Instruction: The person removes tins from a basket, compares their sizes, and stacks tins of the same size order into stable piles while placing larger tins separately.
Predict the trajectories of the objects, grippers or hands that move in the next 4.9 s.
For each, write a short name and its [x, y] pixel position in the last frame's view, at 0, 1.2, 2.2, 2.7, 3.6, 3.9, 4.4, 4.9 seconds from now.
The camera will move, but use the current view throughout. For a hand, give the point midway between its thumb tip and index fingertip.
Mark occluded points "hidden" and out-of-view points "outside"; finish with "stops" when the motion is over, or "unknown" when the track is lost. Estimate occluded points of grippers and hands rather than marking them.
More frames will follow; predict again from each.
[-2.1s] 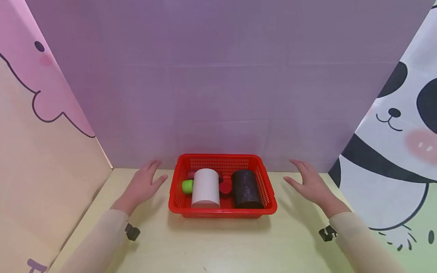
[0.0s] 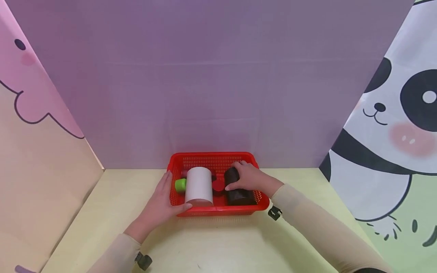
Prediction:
large black tin: [239, 187] [234, 184] [234, 182] [238, 174] [264, 150] [272, 150] [277, 150] [272, 157]
right hand: [236, 176] [235, 175] [239, 171] [246, 163] [274, 142] [281, 143] [287, 144] [281, 151]

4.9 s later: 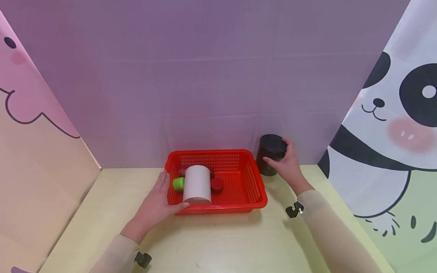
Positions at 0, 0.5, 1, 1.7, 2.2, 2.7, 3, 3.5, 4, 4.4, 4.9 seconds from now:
large black tin: [270, 155] [268, 159] [264, 161] stops
right hand: [280, 148] [275, 154] [274, 156] [274, 156] [278, 148] [262, 148] [252, 148] [233, 152] [218, 159] [211, 162] [204, 164]

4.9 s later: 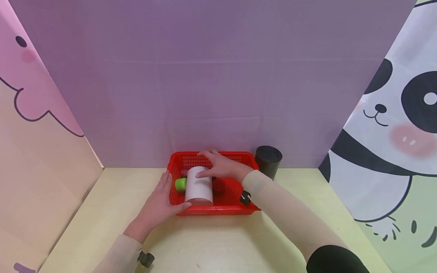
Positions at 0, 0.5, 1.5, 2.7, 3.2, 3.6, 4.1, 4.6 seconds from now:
right hand: [207, 165] [206, 168] [204, 176] [205, 176] [200, 174] stops

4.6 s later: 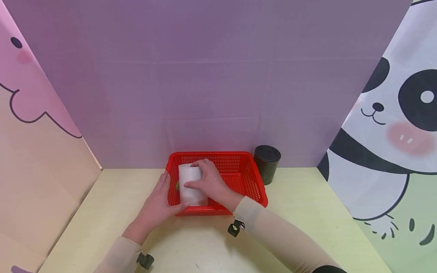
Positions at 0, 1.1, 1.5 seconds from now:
large white tin: [193, 184] [206, 174] [218, 165]
right hand: [197, 173] [211, 166] [225, 158]

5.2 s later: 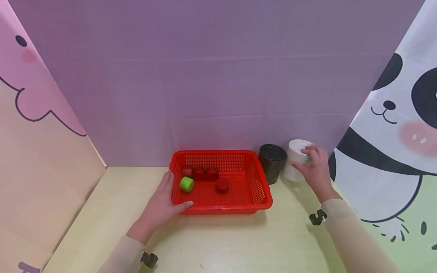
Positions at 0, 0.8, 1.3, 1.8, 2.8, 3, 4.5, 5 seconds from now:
right hand: [302, 157] [299, 161] [298, 161] [298, 162] [289, 155] [278, 157] [229, 171] [229, 176]

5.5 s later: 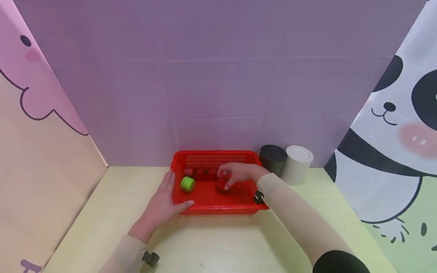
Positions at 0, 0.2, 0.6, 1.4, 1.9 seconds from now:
short wide red tin: [223, 185] [223, 185] [223, 185] [223, 181] [224, 169]
right hand: [230, 181] [230, 182] [230, 183] [231, 180] [231, 170]

